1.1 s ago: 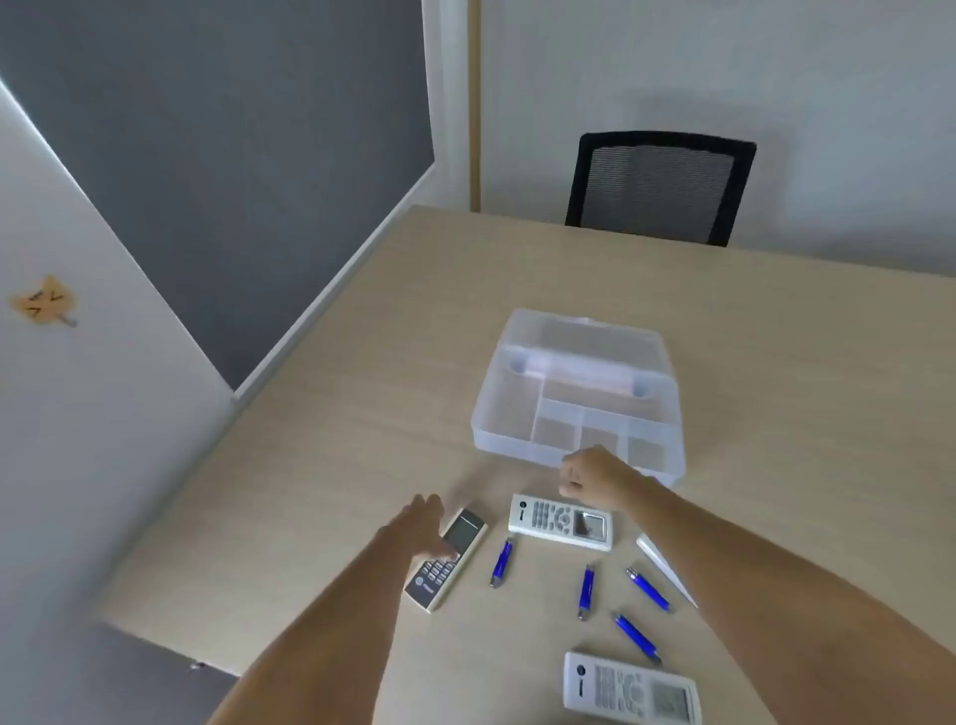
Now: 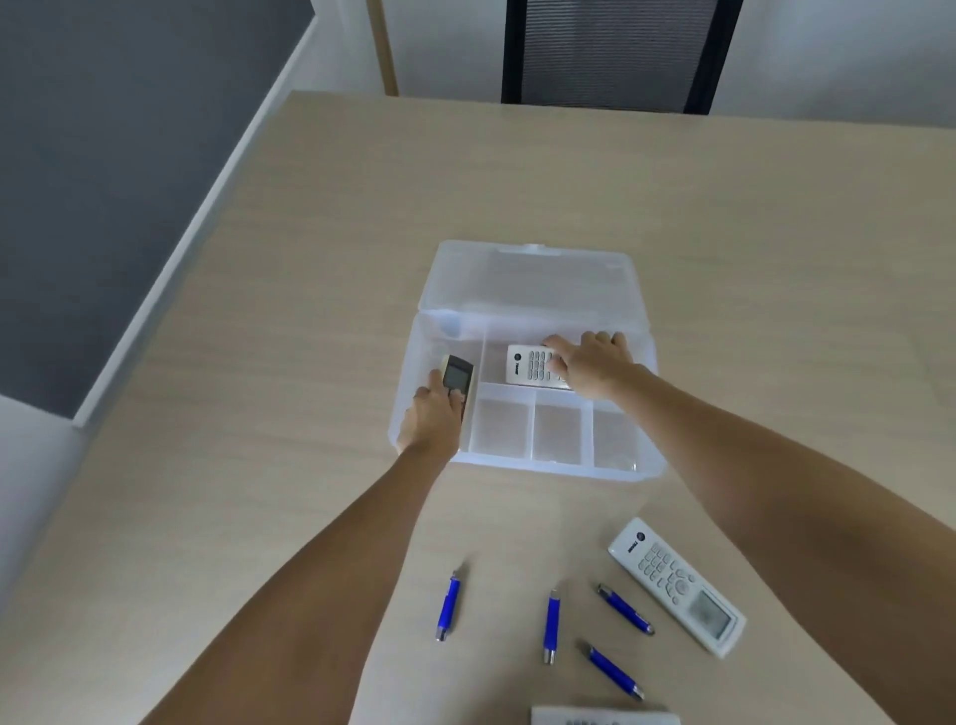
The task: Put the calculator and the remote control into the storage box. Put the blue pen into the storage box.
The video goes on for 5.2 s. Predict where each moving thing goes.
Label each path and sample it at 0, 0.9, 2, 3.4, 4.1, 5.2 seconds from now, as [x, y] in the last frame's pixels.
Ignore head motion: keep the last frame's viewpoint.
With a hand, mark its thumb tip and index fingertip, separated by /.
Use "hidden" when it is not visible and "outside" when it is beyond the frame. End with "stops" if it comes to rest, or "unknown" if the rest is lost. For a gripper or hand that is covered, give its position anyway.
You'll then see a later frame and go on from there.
dark-faced calculator: [453, 389] [459, 413] stops
white remote control: [550, 368] [542, 402] hidden hidden hidden hidden
white remote control: [678, 586] [662, 574] [695, 348] [539, 370] stops
white remote control: [605, 718] [605, 718] [546, 368] hidden hidden hidden
blue pen: [448, 605] [448, 605] [448, 605] [448, 605] [535, 583] [604, 422]
blue pen: [626, 608] [626, 608] [626, 608] [626, 608] [610, 669] [621, 446]
blue pen: [614, 671] [614, 671] [614, 671] [614, 671] [602, 673] [632, 447]
left hand: [448, 389]/[439, 387] [562, 633]/[560, 625] [553, 383]/[572, 349] [448, 521]/[415, 515] [511, 614]/[510, 568] [596, 434]/[618, 427]
right hand: [554, 354]/[554, 341] [672, 626]/[692, 566] [682, 386]/[700, 351] [602, 578]/[618, 571] [631, 700]/[645, 699] [648, 381]/[663, 361]

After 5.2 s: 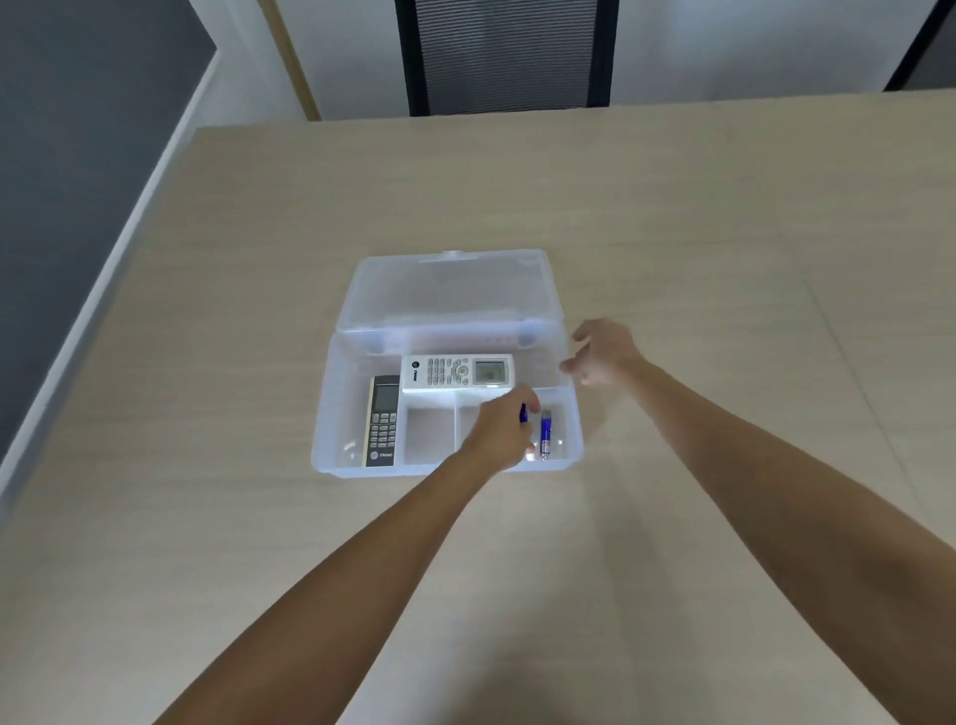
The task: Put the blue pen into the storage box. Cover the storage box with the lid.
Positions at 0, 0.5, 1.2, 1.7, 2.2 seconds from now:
clear plastic storage box with hinged lid: [448, 366] [448, 366] [455, 354] [443, 404] [446, 401]
left hand: [514, 428]/[535, 418] [523, 416]/[527, 395] [410, 469]/[319, 400] [241, 393]/[296, 396] [388, 462]/[323, 425]
right hand: [563, 368]/[577, 347] [551, 349]/[572, 329] [528, 311]/[552, 286] [543, 396]/[566, 387] [496, 470]/[567, 405]

